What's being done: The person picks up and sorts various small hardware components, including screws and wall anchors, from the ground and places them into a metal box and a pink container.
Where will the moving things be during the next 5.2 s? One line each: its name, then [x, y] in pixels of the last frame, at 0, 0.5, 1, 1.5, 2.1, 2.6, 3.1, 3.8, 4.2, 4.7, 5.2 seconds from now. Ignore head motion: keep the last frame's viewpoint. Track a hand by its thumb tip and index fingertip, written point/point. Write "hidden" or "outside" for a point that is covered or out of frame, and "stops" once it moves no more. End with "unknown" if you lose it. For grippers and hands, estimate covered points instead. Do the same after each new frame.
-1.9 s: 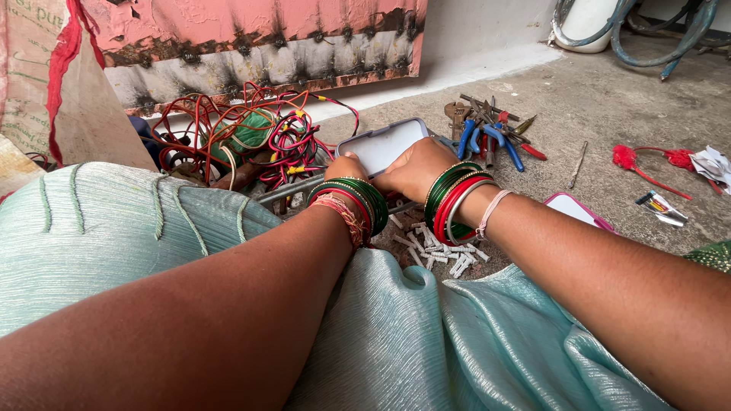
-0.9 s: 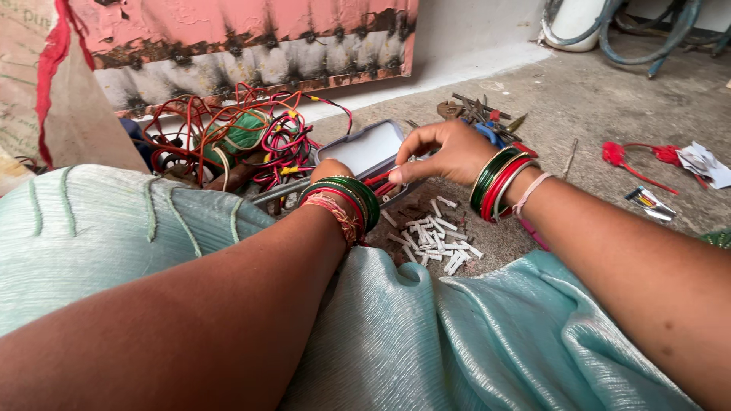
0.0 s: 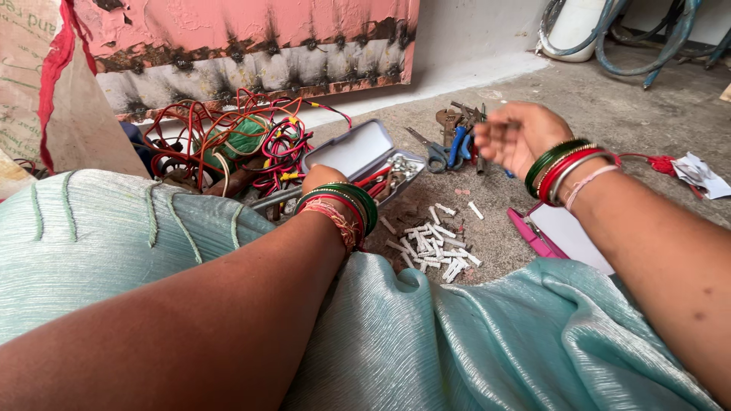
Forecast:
grey hinged box of screws: [363, 167] [346, 164] [355, 163] [365, 163] [387, 164] [393, 166] [399, 171] [406, 176] [378, 166] [368, 164] [373, 161]
pink hinged case: [554, 236] [554, 236] [554, 236] [554, 236] [554, 236] [554, 236] [554, 236] [563, 237] [523, 218] [476, 216] [477, 218]
small clear plastic packet: hidden hidden hidden [442, 156] [441, 143] [444, 144] [499, 151] [543, 223] [539, 204] hidden hidden
small green circuit board: hidden hidden hidden hidden hidden hidden hidden hidden [508, 199] [490, 214] [492, 214]
left hand: [319, 163]/[343, 178] [294, 168]/[321, 180] [303, 164]/[331, 176] [315, 159]/[339, 181] [330, 158]/[352, 174] [335, 159]/[348, 180] [343, 160]/[360, 175] [337, 163]/[362, 179] [324, 164]/[355, 176] [311, 160]/[337, 179] [315, 158]/[339, 182]
right hand: [488, 116]/[487, 120] [451, 215]/[438, 210] [437, 211]/[424, 206] [462, 144]/[457, 147] [456, 135]/[449, 122] [454, 135]/[448, 124] [518, 138]/[512, 130] [576, 211]/[570, 204] [551, 214]/[550, 209] [494, 219]/[499, 220] [492, 223]/[500, 197]

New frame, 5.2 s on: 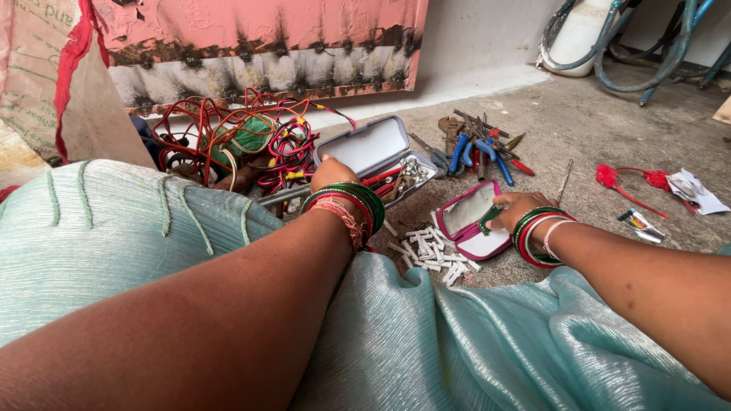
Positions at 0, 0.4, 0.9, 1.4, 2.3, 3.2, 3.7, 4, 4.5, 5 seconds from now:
grey hinged box of screws: [375, 162] [376, 164] [377, 165] [378, 166] [378, 165] [376, 165] [389, 167] [389, 168] [382, 166] [383, 168]
pink hinged case: [474, 221] [475, 225] [480, 226] [494, 205] [496, 215] stops
small clear plastic packet: hidden hidden [504, 226] [527, 215] [527, 234] hidden hidden hidden hidden hidden
small green circuit board: [490, 217] [488, 223] [479, 246] [479, 225] stops
right hand: [488, 227]/[496, 202] [497, 221]/[501, 214] [521, 209]/[527, 210] [554, 237]/[554, 229] [534, 233]/[546, 232] [522, 233]/[539, 227] [526, 230]/[539, 228] [502, 216]/[504, 214] [491, 201]/[485, 204] [435, 241]/[434, 242]

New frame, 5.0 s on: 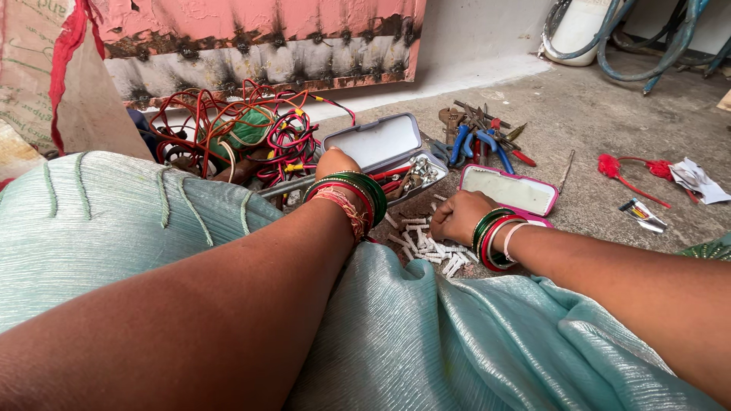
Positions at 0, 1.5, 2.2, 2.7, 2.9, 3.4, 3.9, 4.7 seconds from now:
right hand: [436, 232]/[435, 233] [443, 157]/[439, 161] [458, 246]/[445, 244] [435, 240]/[439, 241] [429, 244]/[443, 242] [452, 218]/[452, 223] [438, 267]/[449, 254] [466, 229]/[459, 226]

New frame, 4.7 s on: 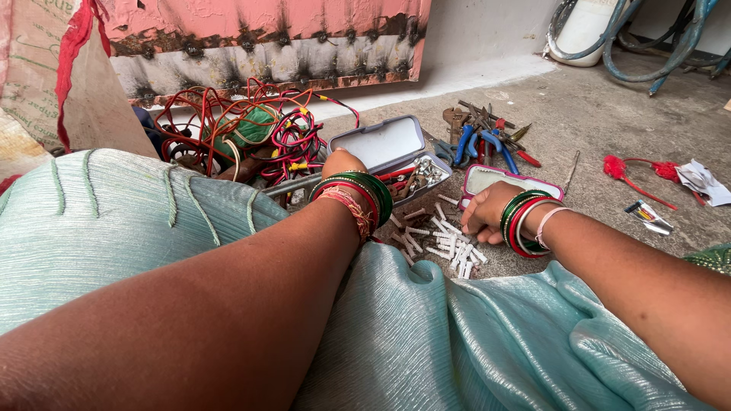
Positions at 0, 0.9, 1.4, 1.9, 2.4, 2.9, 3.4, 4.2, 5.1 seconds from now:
grey hinged box of screws: [388, 161] [389, 163] [408, 168] [428, 154] [413, 192] stops
pink hinged case: [512, 191] [512, 191] [512, 191] [512, 191] [512, 191] [512, 191] [521, 181] [389, 153] [387, 143]
small green circuit board: hidden hidden hidden hidden hidden hidden [487, 211] [387, 181] [387, 175]
left hand: [326, 152]/[350, 168] [327, 150]/[350, 168] [357, 140]/[358, 166] [356, 154]/[357, 158] [376, 153]/[374, 179] [381, 168]/[370, 180] [384, 165]/[370, 186] [377, 171]/[359, 183] [372, 191]/[353, 183]
right hand: [470, 229]/[463, 226] [445, 187]/[452, 205] [465, 152]/[448, 165] [473, 151]/[462, 153] [436, 162]/[430, 162] [476, 190]/[465, 196] [516, 215]/[497, 220] [426, 171]/[425, 201] [474, 197]/[475, 196]

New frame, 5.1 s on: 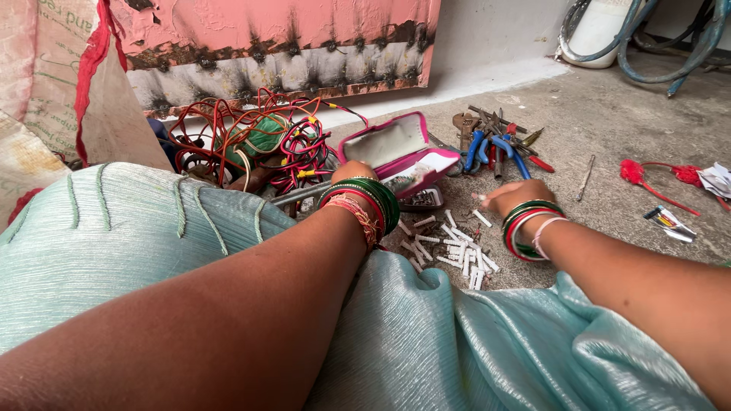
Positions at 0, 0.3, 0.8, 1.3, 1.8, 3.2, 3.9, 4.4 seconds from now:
pink hinged case: [397, 158] [389, 166] [392, 163] [408, 168] [411, 167] [407, 175] stops
small clear plastic packet: [423, 171] [415, 175] [414, 175] [425, 185] [427, 186] stops
small bunch of white wall anchors: [481, 199] [488, 215] [462, 208] [459, 214] hidden [441, 168] [434, 182] [441, 189]
left hand: [383, 199]/[364, 191] [382, 201]/[366, 194] [381, 202]/[365, 194] [373, 213]/[364, 205] [378, 212]/[365, 200] stops
right hand: [486, 205]/[488, 204] [491, 220]/[499, 213] [466, 215]/[469, 215] [453, 220]/[471, 220] [456, 219]/[469, 224] [442, 178]/[447, 169] [455, 179]/[447, 183] [444, 184]/[439, 181]

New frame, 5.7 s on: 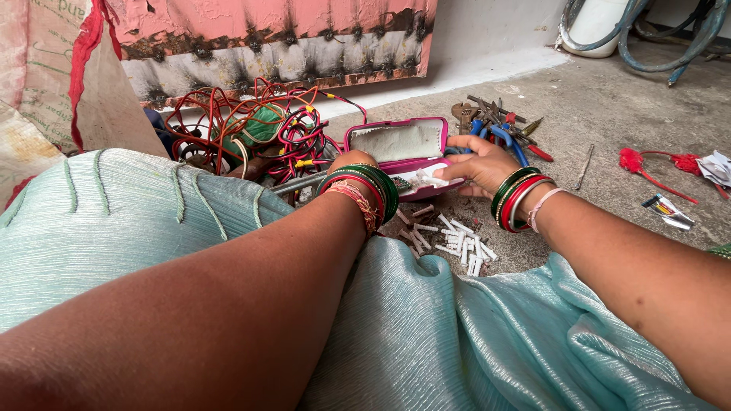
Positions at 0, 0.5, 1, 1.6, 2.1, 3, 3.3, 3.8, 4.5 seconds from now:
small bunch of white wall anchors: hidden [447, 226] [447, 226] [446, 214] [445, 219] [434, 153] [426, 154] [440, 157] [435, 157]
right hand: [440, 171]/[445, 145] [449, 154]/[457, 143] [442, 229]/[458, 225] [444, 224]/[447, 215] [448, 221]/[459, 224] [428, 166]/[428, 152] [427, 162]/[424, 155] [438, 162]/[435, 146] [443, 163]/[444, 155]

